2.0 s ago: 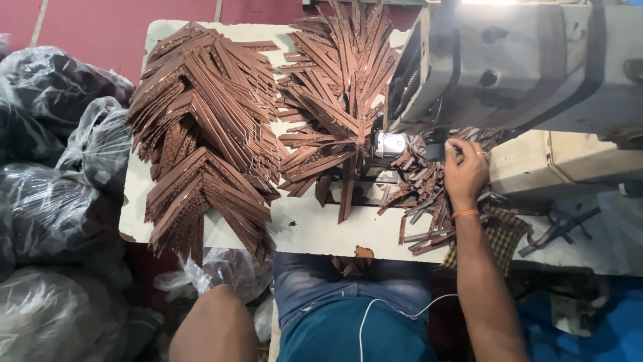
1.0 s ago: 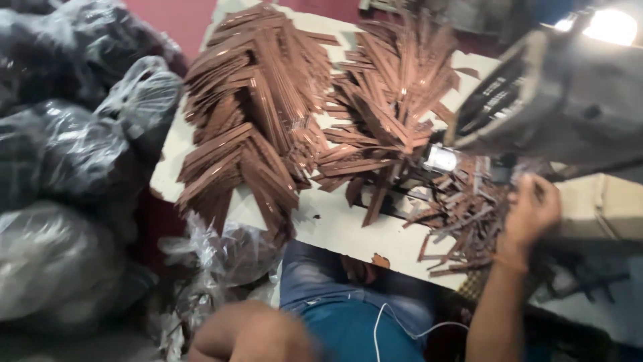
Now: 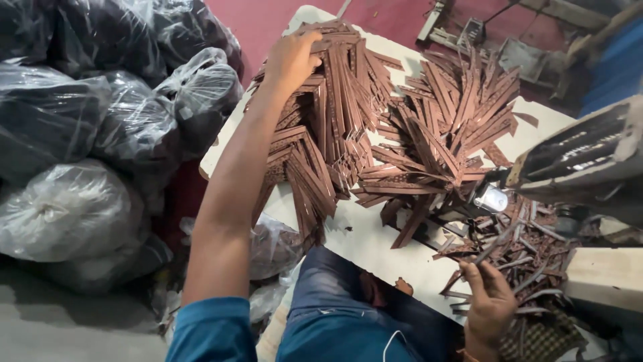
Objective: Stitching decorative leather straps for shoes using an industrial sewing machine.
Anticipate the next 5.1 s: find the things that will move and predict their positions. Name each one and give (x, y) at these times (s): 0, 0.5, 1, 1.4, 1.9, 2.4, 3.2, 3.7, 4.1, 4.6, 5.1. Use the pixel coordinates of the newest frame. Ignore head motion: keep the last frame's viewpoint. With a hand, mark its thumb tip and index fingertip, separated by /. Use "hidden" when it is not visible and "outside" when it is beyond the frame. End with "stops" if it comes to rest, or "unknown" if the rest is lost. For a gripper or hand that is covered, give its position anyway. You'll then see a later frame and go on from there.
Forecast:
brown V-shaped leather strap: (330, 42) (318, 106) (454, 297) (451, 294) (447, 275) (442, 293) (437, 311) (441, 315) (447, 315) (435, 285) (476, 245)
thin brown and grey leather strip: (487, 253) (447, 285) (445, 264) (439, 264) (427, 267) (445, 277) (440, 282) (443, 283) (449, 284) (438, 269) (475, 232)
left hand: (317, 59)/(314, 38) (312, 128)/(317, 125) (435, 275)/(437, 266) (437, 275)/(439, 265) (432, 268)/(432, 262) (428, 288)/(433, 277) (425, 303)/(427, 290) (427, 306)/(425, 294) (435, 309)/(431, 297) (431, 287)/(428, 277) (469, 236)/(460, 217)
right hand: (471, 269)/(476, 260) (452, 288)/(450, 280) (442, 284)/(434, 271) (435, 291)/(433, 272) (428, 296)/(425, 284) (446, 299)/(443, 286) (443, 287)/(449, 279) (449, 281)/(462, 278) (457, 278)/(471, 278) (446, 292)/(447, 282) (463, 261)/(486, 242)

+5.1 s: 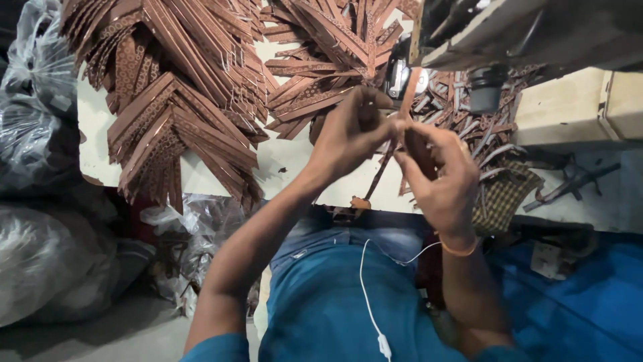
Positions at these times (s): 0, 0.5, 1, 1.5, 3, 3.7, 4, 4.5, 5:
brown V-shaped leather strap: (407, 131) (399, 99) (398, 96) (386, 91) (381, 78) (380, 72) (392, 76) (393, 78) (381, 81)
thin brown and grey leather strip: (402, 116) (390, 99) (388, 91) (387, 85) (387, 88) (387, 83) (384, 78) (389, 82) (381, 89)
left hand: (397, 124)/(385, 102) (390, 91)/(380, 81) (382, 93)/(378, 80) (374, 84)/(382, 75) (388, 89)/(380, 53) (386, 89)/(383, 51) (378, 101)/(363, 66) (366, 67)/(372, 57) (371, 99)/(377, 91)
right hand: (396, 156)/(416, 124) (394, 117)/(406, 83) (389, 118)/(400, 85) (401, 96)/(407, 86) (411, 112)/(398, 82) (407, 114)/(397, 81) (417, 116)/(413, 84) (390, 119)/(389, 97) (416, 101)/(403, 85)

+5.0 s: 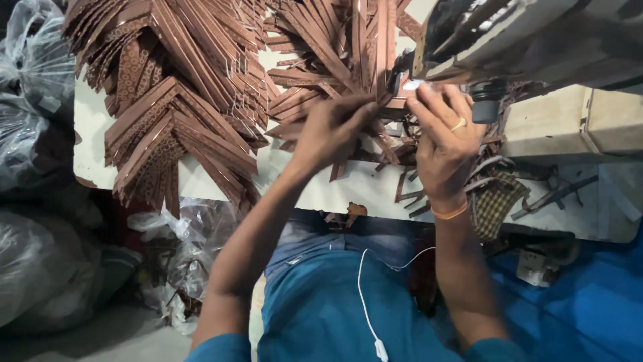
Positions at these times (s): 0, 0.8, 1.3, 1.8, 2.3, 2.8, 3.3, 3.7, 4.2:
brown V-shaped leather strap: (387, 93) (375, 63) (379, 59) (378, 56) (372, 64) stops
thin brown and grey leather strip: (387, 101) (396, 63) (404, 58) hidden hidden hidden hidden hidden hidden
brown V-shaped leather strap: hidden hidden hidden hidden hidden (187, 88) (187, 88) (171, 85) (278, 144)
thin brown and grey leather strip: hidden hidden hidden hidden hidden (400, 154) (371, 193) (374, 179) (380, 179)
left hand: (377, 110)/(382, 102) (385, 112)/(385, 84) (389, 77)/(390, 100) (372, 67)/(362, 60) (351, 130)/(346, 99) (400, 168)/(405, 155) (309, 141)/(314, 139) (175, 83)/(163, 73) (269, 149)/(267, 133)
right hand: (422, 113)/(410, 98) (444, 120)/(437, 90) unknown

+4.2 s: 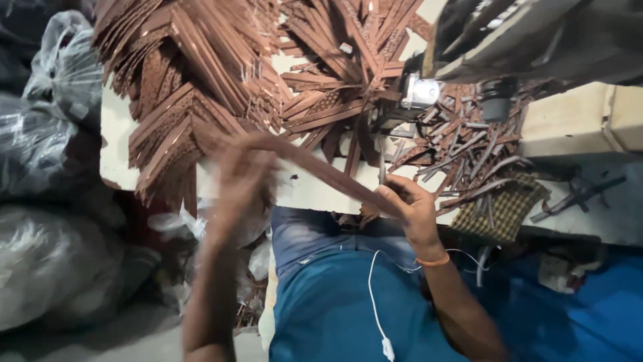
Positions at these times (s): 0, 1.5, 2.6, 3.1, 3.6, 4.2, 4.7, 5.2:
brown V-shaped leather strap: (276, 149) (392, 198) (397, 220) (403, 217) (402, 215) (387, 183) (407, 112) (400, 104)
thin brown and grey leather strip: (382, 181) (394, 186) (396, 191) (398, 188) (397, 186) (378, 190) (399, 103) (388, 102)
left hand: (266, 154)/(264, 138) (381, 200)/(385, 180) (390, 213)/(390, 199) (392, 212)/(384, 202) (391, 211)/(384, 204) (381, 180)/(372, 168) (402, 111)/(386, 98) (390, 94)/(379, 86)
right hand: (383, 191)/(382, 180) (393, 207)/(392, 196) (401, 187)/(405, 171) (405, 173)/(405, 164) (406, 169)/(405, 162) (389, 196)/(395, 175) (403, 141)/(414, 90) (398, 127)/(403, 85)

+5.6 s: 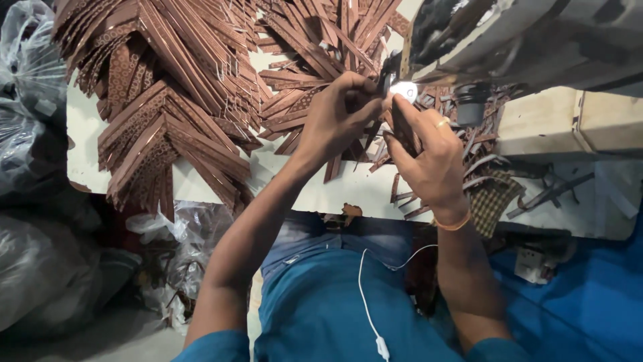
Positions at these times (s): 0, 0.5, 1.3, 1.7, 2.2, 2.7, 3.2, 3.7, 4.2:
brown V-shaped leather strap: (394, 109) (384, 100) (380, 96) (389, 98) (393, 101) (379, 99) (373, 67) (372, 60) (334, 36)
thin brown and grey leather strip: (386, 103) (385, 98) (384, 104) (385, 101) (388, 106) (383, 106) (390, 66) hidden hidden
left hand: (382, 101)/(372, 93) (371, 102)/(378, 81) (379, 105)/(375, 77) (377, 119)/(368, 96) (374, 59)/(370, 50) (378, 126)/(380, 107) (381, 105)/(379, 74) (380, 74)/(381, 98) (342, 49)/(329, 39)
right hand: (387, 139)/(394, 97) (397, 119)/(401, 113) (409, 127)/(398, 102) (408, 131)/(407, 114) (384, 139)/(392, 116) (423, 121)/(410, 88) (455, 136)/(461, 112) unknown

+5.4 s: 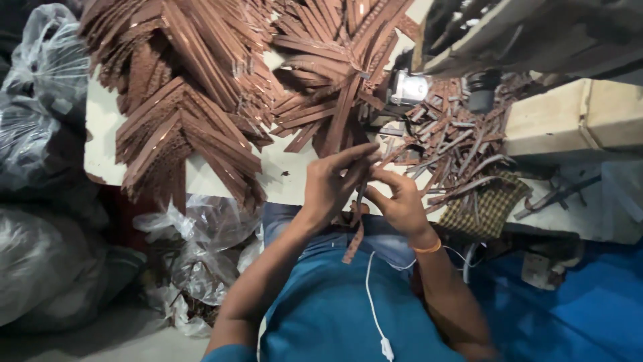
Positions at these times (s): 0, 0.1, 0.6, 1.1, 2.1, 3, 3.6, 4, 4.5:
brown V-shaped leather strap: (186, 93) (186, 93) (186, 93) (184, 119) (393, 182) (392, 200) (394, 209) (395, 209) (400, 214)
thin brown and grey leather strip: (360, 206) (359, 195) (377, 198) (379, 198) (375, 190) (392, 180) (393, 184) stops
left hand: (367, 160)/(371, 144) (365, 165)/(368, 147) (216, 137)/(221, 124) (185, 125)/(172, 116) (371, 174)/(375, 169) (384, 204)/(388, 193) (384, 205)/(385, 195) (384, 206)/(386, 193) (386, 208)/(381, 198)
right hand: (365, 192)/(368, 173) (363, 191)/(360, 178) (367, 186)/(361, 184) (382, 184)/(372, 178) (379, 193)/(373, 178) (390, 191)/(389, 183) (397, 188)/(403, 174) (396, 187)/(405, 171) (400, 177)/(412, 167)

